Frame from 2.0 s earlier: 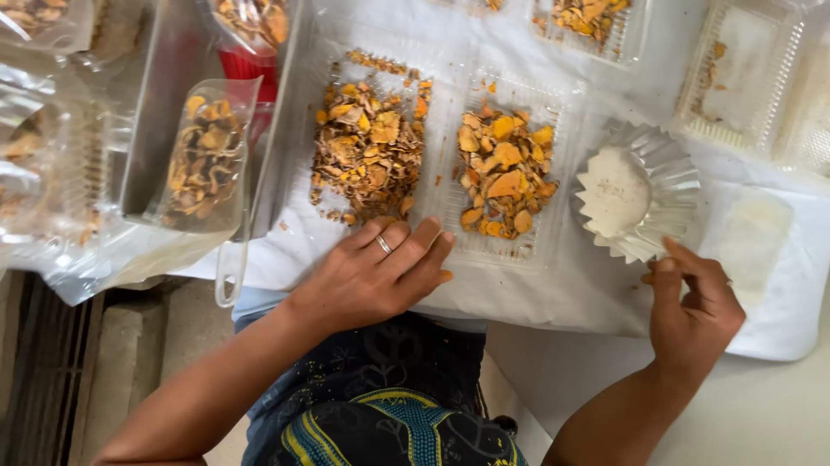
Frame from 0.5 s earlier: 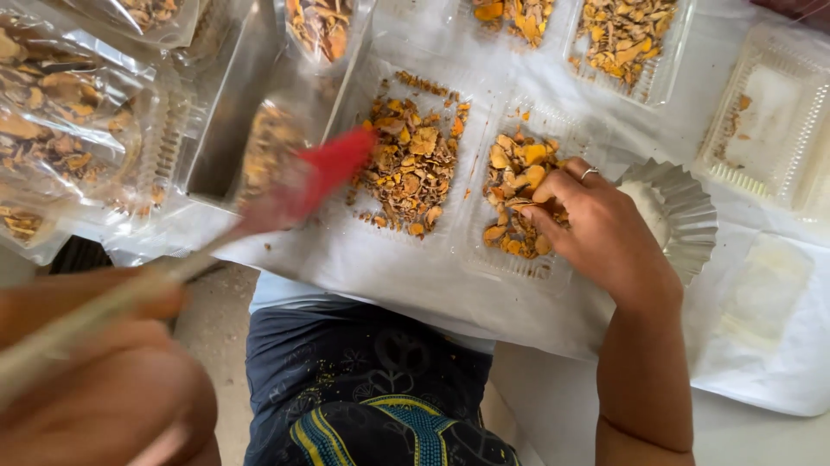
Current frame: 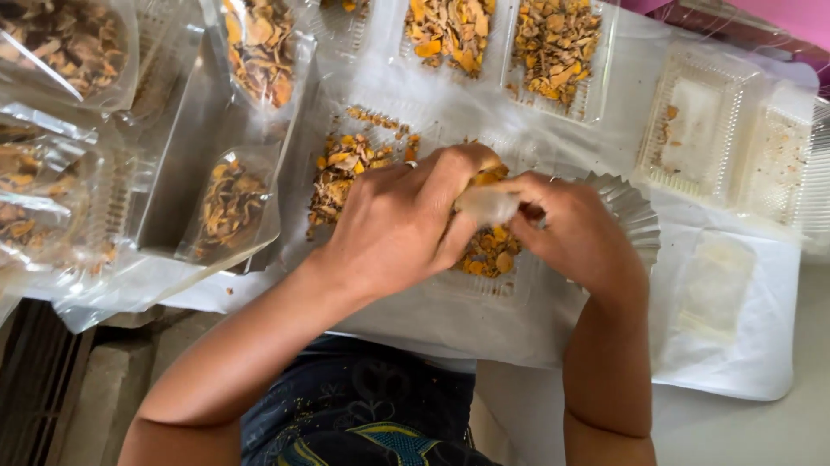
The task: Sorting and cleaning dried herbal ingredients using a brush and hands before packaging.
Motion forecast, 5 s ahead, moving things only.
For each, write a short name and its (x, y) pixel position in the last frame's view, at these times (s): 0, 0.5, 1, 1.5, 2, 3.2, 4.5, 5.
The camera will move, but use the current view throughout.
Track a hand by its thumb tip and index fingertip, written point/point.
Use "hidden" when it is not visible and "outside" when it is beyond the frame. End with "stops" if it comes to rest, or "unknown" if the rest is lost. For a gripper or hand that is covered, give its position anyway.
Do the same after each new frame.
red silicone brush with clear handle: (477, 203) (462, 202) (462, 211) (443, 157) (443, 144) (428, 168) (413, 138) (392, 184)
orange dried turmeric slice: hidden (506, 178) (514, 180) (560, 206) hidden hidden (617, 224) hidden
long dried turmeric slice: hidden hidden hidden hidden hidden hidden (476, 211) (511, 203)
left hand: (459, 201)/(480, 166) (468, 192)/(472, 162) (496, 189)/(501, 177) (482, 155)/(464, 153) (478, 150)/(458, 152) (481, 168)/(460, 177) (469, 137)/(443, 153) (484, 179)/(451, 195)
right hand: (507, 213)/(491, 199) (520, 199)/(520, 182) (523, 202)/(527, 195) (584, 217)/(588, 212) (495, 195)/(497, 173) (511, 202)/(509, 193) (483, 214)/(475, 197) (512, 208)/(505, 193)

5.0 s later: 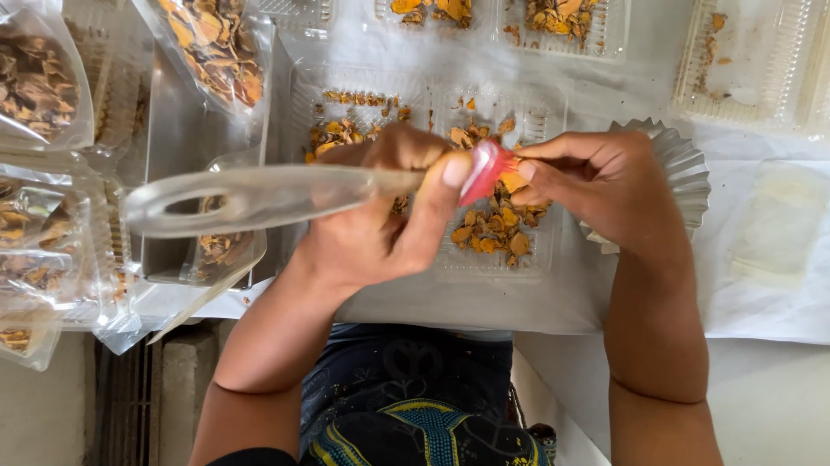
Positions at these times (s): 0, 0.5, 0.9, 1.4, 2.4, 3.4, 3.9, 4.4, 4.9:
red silicone brush with clear handle: (363, 185) (390, 145) (380, 131) (384, 128) (363, 157) (389, 134) (347, 150) (430, 146) (381, 121)
long dried turmeric slice: (515, 175) (551, 169) (632, 193) (632, 193) hidden hidden hidden hidden hidden
ragged dried turmeric slice: hidden hidden hidden hidden hidden hidden (519, 200) (527, 179) hidden
left hand: (466, 166)/(434, 186) (466, 146)/(438, 152) (457, 132)/(431, 147) (451, 127)/(429, 142) (459, 165)/(436, 186) (454, 141)/(430, 161) (449, 159)/(438, 187) (477, 168)/(456, 189) (441, 134)/(421, 159)
right hand: (521, 176)/(512, 159) (586, 162)/(575, 150) (645, 128)/(645, 120) (481, 193)/(480, 156) (524, 194)/(513, 169) (535, 224)/(536, 209) (529, 202)/(526, 196) (548, 181)/(547, 172) (581, 159)/(586, 144)

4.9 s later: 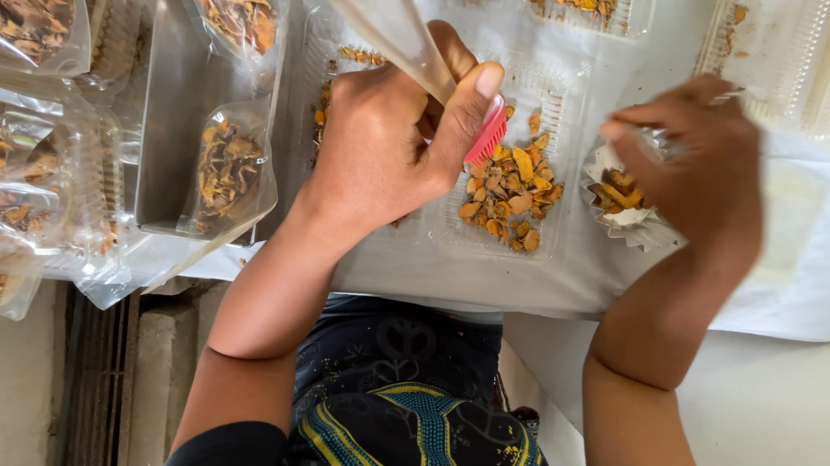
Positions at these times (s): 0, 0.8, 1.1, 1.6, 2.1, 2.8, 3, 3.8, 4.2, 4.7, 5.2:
red silicone brush with clear handle: (421, 62) (466, 93) (461, 90) (458, 80) (453, 73) (432, 60) (412, 48) (367, 13) (375, 16) (383, 30) (432, 41)
oval dried turmeric slice: hidden hidden hidden hidden (507, 209) (513, 162) (519, 155) hidden hidden hidden hidden
brownish dried turmeric slice: hidden hidden hidden hidden hidden hidden hidden hidden (482, 173) (522, 163) (647, 180)
left hand: (488, 79)/(457, 111) (512, 123)/(480, 129) (516, 108)/(484, 132) (501, 94)/(474, 119) (502, 90)/(468, 118) (484, 72)/(460, 110) (485, 72)/(474, 110) (449, 27)/(436, 64) (456, 39)/(438, 82) (476, 66)/(466, 98) (484, 74)/(454, 103)
right hand: (599, 138)/(605, 122) (549, 129)/(550, 132) (543, 135)/(548, 127) (638, 149)/(645, 142) (519, 216)/(523, 214) (533, 175)/(528, 175) (534, 176)/(531, 177) (486, 182)/(499, 132) (487, 184)/(484, 168) (528, 182)/(524, 160) (649, 185)/(651, 185)

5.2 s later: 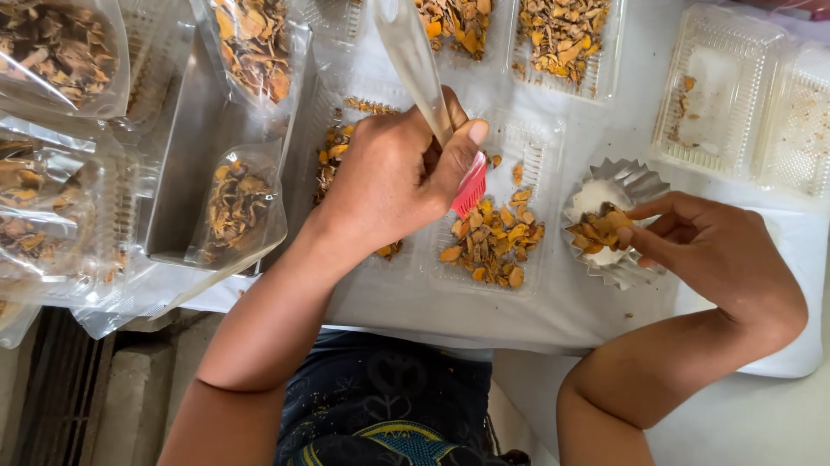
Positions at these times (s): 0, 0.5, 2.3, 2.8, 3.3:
red silicone brush with clear handle: (432, 104) (421, 95) (395, 186) (344, 260) (337, 265)
left hand: (475, 131)/(450, 154) (470, 123)/(450, 147) (445, 177)/(451, 165) (369, 256)/(372, 212) (363, 262)/(368, 231)
right hand: (621, 229)/(623, 228) (474, 233)/(476, 208) (499, 430)/(483, 424) unknown

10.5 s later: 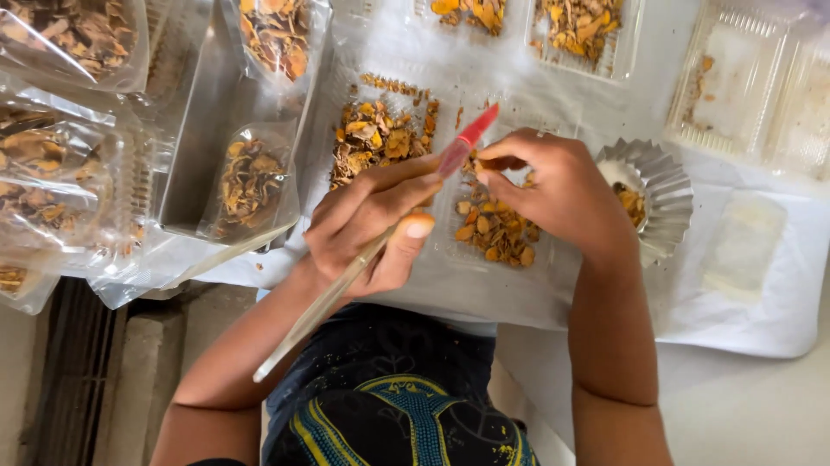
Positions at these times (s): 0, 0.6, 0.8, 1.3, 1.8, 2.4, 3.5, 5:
red silicone brush with clear handle: (376, 243) (418, 182) (446, 163) (410, 134) (411, 136) (471, 135) (406, 133) (450, 148)
pale dried turmeric slice: (477, 164) (591, 148) (604, 151) hidden hidden hidden hidden hidden
thin dried turmeric slice: hidden hidden hidden hidden (500, 171) (543, 154) hidden hidden
left hand: (422, 221)/(428, 177) (507, 148)/(509, 159) (526, 137)/(475, 180) (484, 108)/(450, 157) (480, 116)/(453, 145) (505, 143)/(486, 146) (471, 111)/(447, 144) (502, 127)/(478, 148)
right hand: (482, 174)/(482, 156) (593, 154)/(592, 102) (614, 161)/(617, 122) (564, 157)/(573, 146) (508, 172)/(500, 163) (559, 147)/(570, 104) (490, 175)/(489, 175) (508, 219)/(515, 199)

